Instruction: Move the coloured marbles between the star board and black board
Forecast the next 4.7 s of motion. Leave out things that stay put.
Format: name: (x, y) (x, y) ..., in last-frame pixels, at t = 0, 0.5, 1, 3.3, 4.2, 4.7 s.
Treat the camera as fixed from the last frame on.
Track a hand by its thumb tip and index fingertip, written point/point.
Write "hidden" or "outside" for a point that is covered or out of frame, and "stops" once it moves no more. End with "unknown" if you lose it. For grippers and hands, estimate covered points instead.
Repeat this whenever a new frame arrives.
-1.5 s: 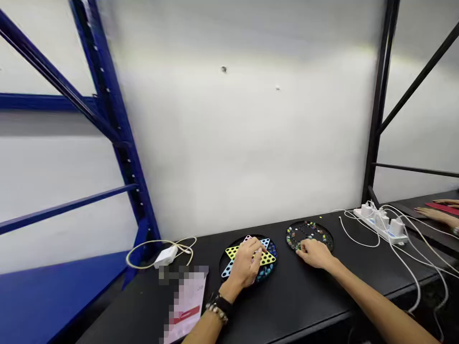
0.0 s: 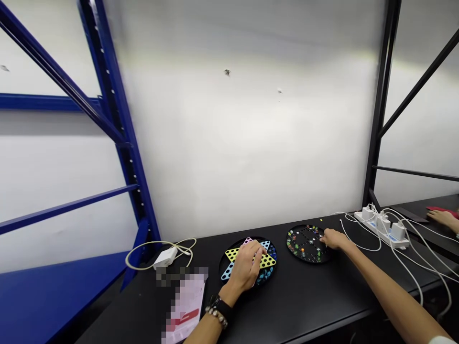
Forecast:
left hand: (261, 248)/(265, 258) (260, 248)/(265, 257) (260, 247)/(265, 257) (228, 240)/(234, 236) stops

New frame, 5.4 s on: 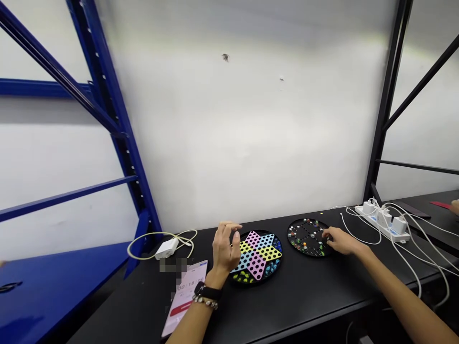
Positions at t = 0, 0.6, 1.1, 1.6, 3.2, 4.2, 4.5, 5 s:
right hand: (330, 241)/(323, 238) (315, 242)/(314, 242) (316, 216)/(316, 221) (316, 215)/(315, 224) (306, 222)/(305, 216) (288, 236)/(289, 236) (297, 204)/(295, 212) (250, 223)/(256, 232)

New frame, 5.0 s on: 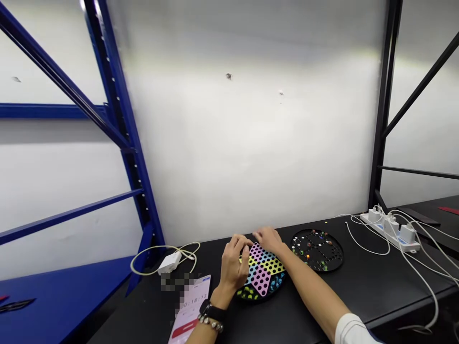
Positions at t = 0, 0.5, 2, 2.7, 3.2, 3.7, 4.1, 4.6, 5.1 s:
right hand: (254, 233)/(261, 242) (258, 248)/(258, 244) (329, 233)/(325, 231) (323, 218)/(322, 222) (313, 230)/(315, 230) (298, 221)/(300, 227) (291, 241)/(295, 243) (296, 240)/(297, 242) (296, 238)/(298, 241)

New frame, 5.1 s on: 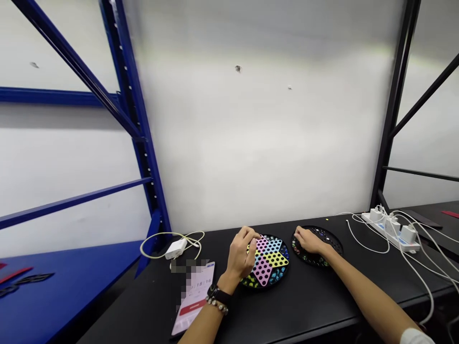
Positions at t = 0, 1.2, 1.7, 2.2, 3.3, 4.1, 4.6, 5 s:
left hand: (254, 238)/(261, 241) (254, 237)/(260, 241) (252, 237)/(258, 241) (249, 238)/(256, 243) (253, 237)/(258, 243) (250, 233)/(254, 234) stops
right hand: (297, 232)/(298, 235) (290, 244)/(293, 249) (276, 214)/(279, 222) (240, 245)/(240, 237) (245, 240)/(241, 234) (292, 233)/(292, 233) (303, 215)/(301, 216) (287, 237)/(294, 240)

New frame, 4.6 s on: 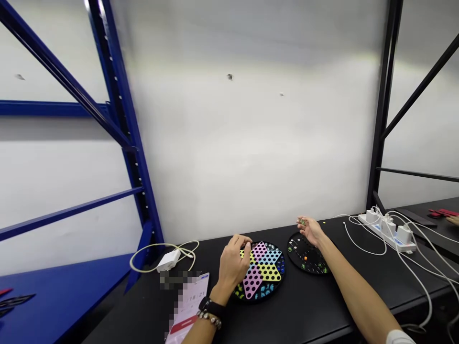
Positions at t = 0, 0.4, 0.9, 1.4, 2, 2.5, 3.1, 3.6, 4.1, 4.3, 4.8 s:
handful of green marbles: (303, 224) (306, 223) (310, 222) hidden hidden (327, 245) (325, 245) (323, 244) (320, 248) hidden hidden
left hand: (248, 243)/(252, 244) (249, 243)/(252, 245) (248, 243)/(252, 245) (248, 242)/(251, 244) (249, 242)/(252, 245) (249, 243)/(252, 244) (249, 244)/(252, 245) (271, 250)/(274, 252) (301, 266)/(301, 265) (270, 248)/(270, 249) (230, 270)/(232, 273)
right hand: (300, 220)/(298, 221) (284, 243)/(292, 247) (306, 213)/(308, 223) (313, 257)/(317, 267) (308, 269)/(318, 280) (323, 228)/(323, 246) (294, 271)/(298, 272) (320, 230)/(318, 241) (314, 234)/(316, 243) (293, 234)/(298, 244) (233, 231)/(234, 242)

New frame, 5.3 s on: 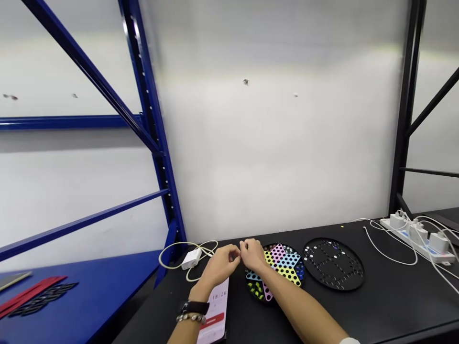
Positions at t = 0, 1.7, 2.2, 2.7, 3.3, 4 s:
round black lid with printed game board: (334, 264) (283, 270) (285, 263) (287, 263) (289, 262) (331, 217)
left hand: (239, 257)/(240, 259) (256, 235)/(263, 244) (271, 263)/(267, 249) (284, 261)/(269, 248) (281, 261)/(268, 242) (278, 260)/(276, 248)
right hand: (242, 243)/(242, 255) (298, 229)/(297, 236) (294, 246)/(292, 240) (292, 255)/(292, 241) (294, 246)/(294, 233) (345, 216)/(347, 216)

